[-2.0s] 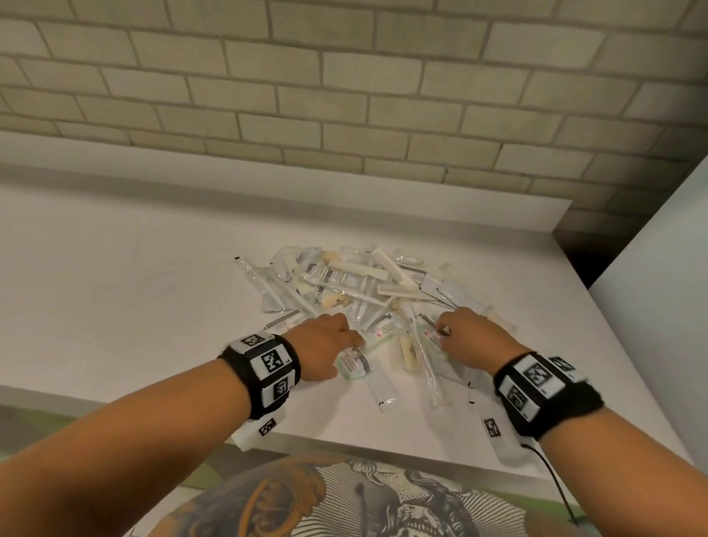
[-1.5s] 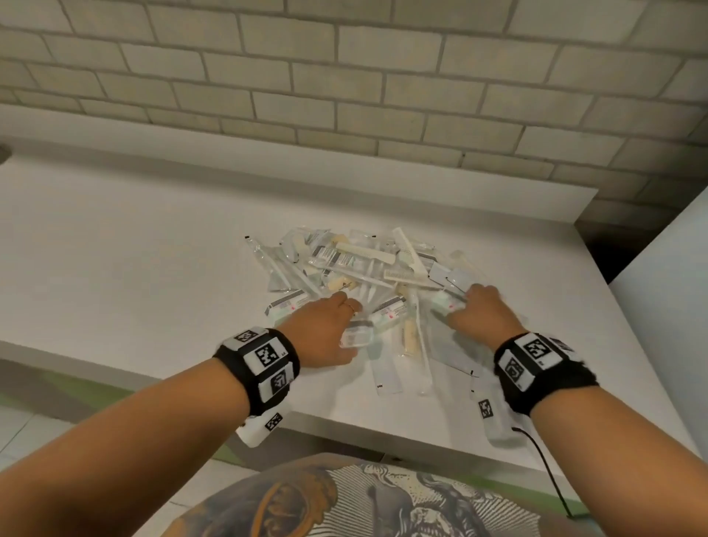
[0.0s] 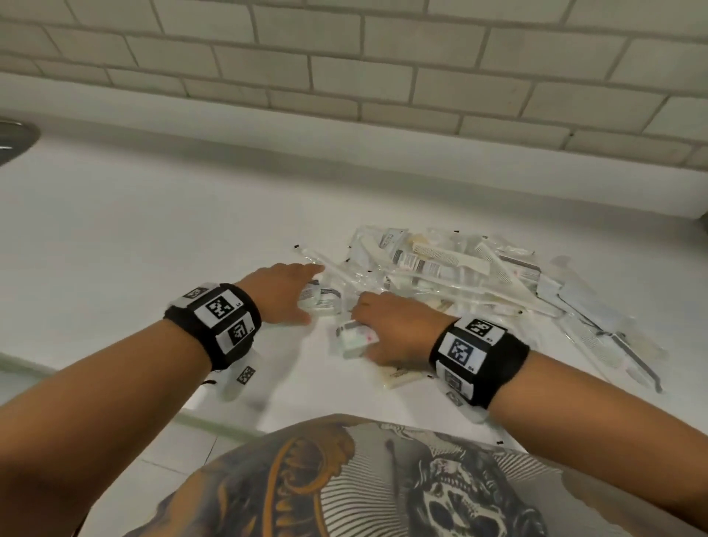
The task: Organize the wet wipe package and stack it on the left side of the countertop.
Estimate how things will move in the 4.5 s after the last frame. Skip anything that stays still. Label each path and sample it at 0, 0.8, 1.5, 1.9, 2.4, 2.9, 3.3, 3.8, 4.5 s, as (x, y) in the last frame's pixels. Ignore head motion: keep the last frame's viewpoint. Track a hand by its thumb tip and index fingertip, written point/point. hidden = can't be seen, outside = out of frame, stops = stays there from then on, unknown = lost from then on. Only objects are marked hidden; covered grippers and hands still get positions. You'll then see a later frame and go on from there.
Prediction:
teal and white wet wipe pack: (319, 297) (268, 287) (278, 304) (283, 311) stops
teal and white wet wipe pack: (356, 338) (286, 321) (287, 277) (277, 296) (272, 296) (272, 295) (270, 303) stops
teal and white wet wipe pack: (385, 328) (385, 328) (385, 328) (385, 328) (324, 327) (321, 276) (273, 288) stops
teal and white wet wipe pack: (457, 322) (457, 322) (457, 322) (457, 322) (457, 322) (457, 322) (457, 322) (410, 331) (350, 271)
left hand: (310, 319)/(320, 268) (270, 270)/(275, 273) (264, 315)/(290, 262) (271, 315)/(284, 290) (271, 315)/(282, 289) (268, 318)/(285, 279) (270, 318)/(284, 280) (274, 313)/(279, 288) (273, 319)/(286, 279)
right hand: (360, 352)/(352, 327) (296, 335)/(307, 321) (299, 297)/(306, 271) (366, 313)/(381, 273) (345, 308)/(347, 315) (333, 296)/(338, 273) (328, 285)/(336, 259) (348, 312)/(355, 315) (281, 279)/(285, 247)

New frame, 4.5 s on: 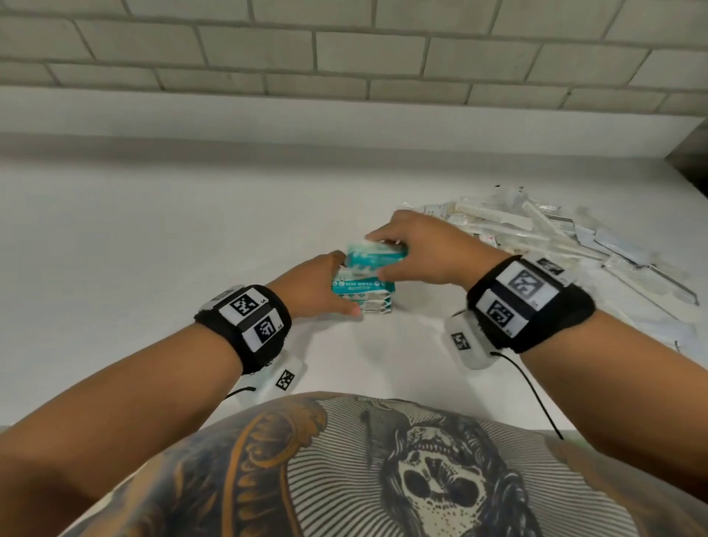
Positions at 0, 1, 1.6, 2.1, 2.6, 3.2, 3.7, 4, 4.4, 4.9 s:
teal and white wet wipe pack: (367, 307) (362, 263) (362, 262) (363, 265) (364, 271) (364, 294) (326, 251) (315, 202) (315, 153) (315, 150)
teal and white wet wipe pack: (366, 298) (363, 275) (364, 273) (365, 276) (365, 282) (364, 285) (326, 243) (314, 193) (314, 146) (315, 143)
teal and white wet wipe pack: (363, 285) (363, 287) (366, 287) (366, 289) (366, 294) (363, 276) (322, 230) (311, 178) (311, 130) (312, 128)
teal and white wet wipe pack: (375, 257) (365, 304) (368, 303) (367, 304) (368, 308) (363, 261) (322, 216) (311, 166) (311, 122) (311, 116)
left hand: (362, 316)/(356, 273) (351, 329)/(327, 250) (362, 325)/(338, 266) (359, 326)/(323, 259) (362, 318)/(339, 235) (345, 257)/(344, 275) (307, 211)/(313, 230) (301, 163)/(304, 179) (301, 115)/(302, 138) (283, 111)/(296, 134)
right hand: (376, 271)/(363, 239) (383, 325)/(386, 234) (377, 320)/(390, 260) (389, 328)/(397, 254) (383, 317)/(371, 258) (371, 260)/(375, 277) (329, 215)/(336, 233) (317, 167)/(326, 187) (314, 122)/(324, 137) (330, 97)/(332, 136)

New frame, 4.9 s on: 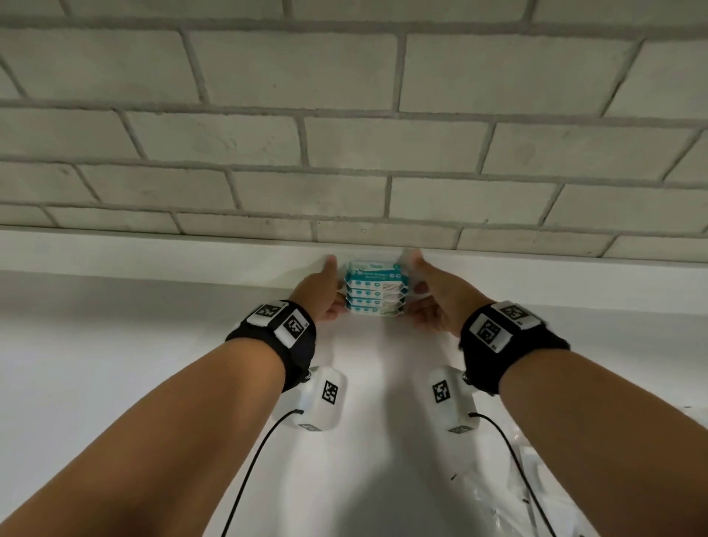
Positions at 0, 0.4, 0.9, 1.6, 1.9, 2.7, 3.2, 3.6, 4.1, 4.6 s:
left hand: (335, 261)/(351, 290) (357, 305)/(352, 301) (354, 304)/(349, 296) (349, 300)/(346, 294) (351, 300)/(349, 285) (345, 282)/(335, 263) (499, 471)/(496, 434) outside outside outside
right hand: (404, 252)/(401, 293) (390, 312)/(393, 301) (388, 306)/(394, 289) (395, 301)/(396, 293) (395, 302)/(394, 280) (395, 297)/(403, 266) (700, 491)/(688, 498) outside outside outside

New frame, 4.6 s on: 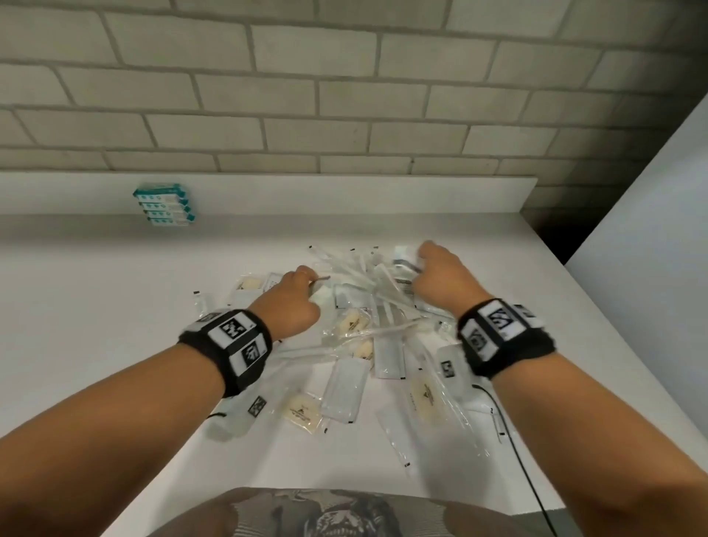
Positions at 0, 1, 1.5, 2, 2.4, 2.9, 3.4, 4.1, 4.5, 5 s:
teal and white wet wipe pack: (406, 262) (412, 281) (392, 267) (145, 324) (114, 398) (96, 407) (86, 424) (95, 415) (116, 404) (112, 407)
teal and white wet wipe pack: (486, 341) (484, 334) (464, 295) (203, 431) (192, 382) (131, 377) (128, 345) (78, 395) (105, 389) (100, 394)
teal and white wet wipe pack: hidden hidden hidden hidden hidden hidden hidden hidden (243, 362) (179, 351)
left hand: (311, 308)/(319, 279) (418, 294)/(410, 271) (398, 285)/(392, 246) (169, 345)/(154, 310) (87, 437)/(98, 386) (70, 436)/(83, 396) (79, 418)/(79, 396) (77, 434)/(87, 341) (96, 419)/(97, 385) (94, 424)/(100, 376)
right hand: (415, 282)/(416, 263) (475, 358)/(487, 329) (459, 317)/(467, 292) (216, 445)/(216, 408) (185, 387)/(196, 336) (167, 366)/(122, 358) (139, 367)/(153, 343) (108, 408)/(102, 375) (228, 394)/(222, 347) (136, 360)/(137, 349)

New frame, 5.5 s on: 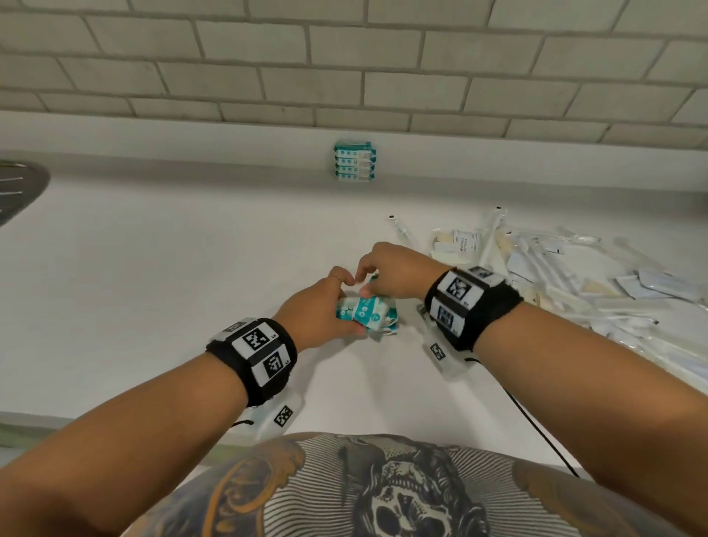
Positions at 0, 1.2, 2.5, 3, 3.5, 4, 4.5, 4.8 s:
teal and white wet wipe pack: (370, 328) (370, 328) (366, 330) (368, 273) stops
teal and white wet wipe pack: (368, 320) (368, 318) (366, 321) (370, 285) stops
teal and white wet wipe pack: hidden (439, 327) (364, 298) (371, 313) stops
left hand: (366, 330)/(353, 286) (365, 321)/(351, 303) (358, 280)/(347, 309) (364, 331)/(338, 257) (360, 336)/(329, 255) (365, 333)/(341, 268) (361, 338)/(333, 264) (366, 333)/(343, 270)
right hand: (359, 292)/(359, 279) (443, 327)/(438, 314) (369, 293)/(384, 301) (385, 331)/(387, 253) (385, 337)/(411, 268) (380, 336)/(389, 255) (385, 339)/(403, 263) (374, 330)/(392, 274)

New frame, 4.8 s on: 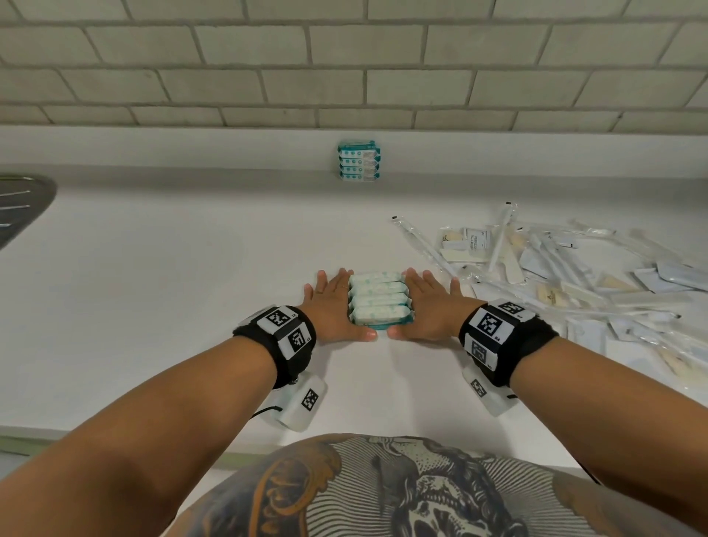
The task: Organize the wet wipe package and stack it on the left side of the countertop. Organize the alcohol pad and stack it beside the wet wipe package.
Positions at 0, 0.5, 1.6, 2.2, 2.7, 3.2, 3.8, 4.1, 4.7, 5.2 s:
teal and white wet wipe pack: (377, 279) (374, 278) (369, 277) (357, 191) (357, 181) stops
teal and white wet wipe pack: (378, 290) (377, 289) (369, 269) (357, 185) (356, 176) (357, 179) (358, 184) (357, 178) stops
teal and white wet wipe pack: (379, 301) (378, 300) (369, 261) (356, 179) (356, 170) (357, 173) (359, 178) (357, 172) stops
teal and white wet wipe pack: (381, 317) (379, 316) (369, 247) (356, 168) (357, 158) (358, 162) (360, 166) (358, 161) stops
left hand: (378, 336)/(351, 272) (375, 337)/(347, 261) (354, 242)/(355, 261) (348, 163)/(346, 178) (326, 154)/(332, 171) (343, 184)/(337, 184) (324, 162)/(327, 163) (340, 138)/(358, 154) (338, 141)/(337, 148) (462, 263)/(447, 272)
right hand: (386, 333)/(401, 275) (392, 336)/(394, 255) (377, 246)/(380, 265) (362, 165)/(369, 183) (371, 144)/(375, 176) (368, 182)/(377, 188) (394, 157)/(392, 164) (374, 144)/(361, 157) (447, 143)/(445, 159) (553, 271)/(533, 257)

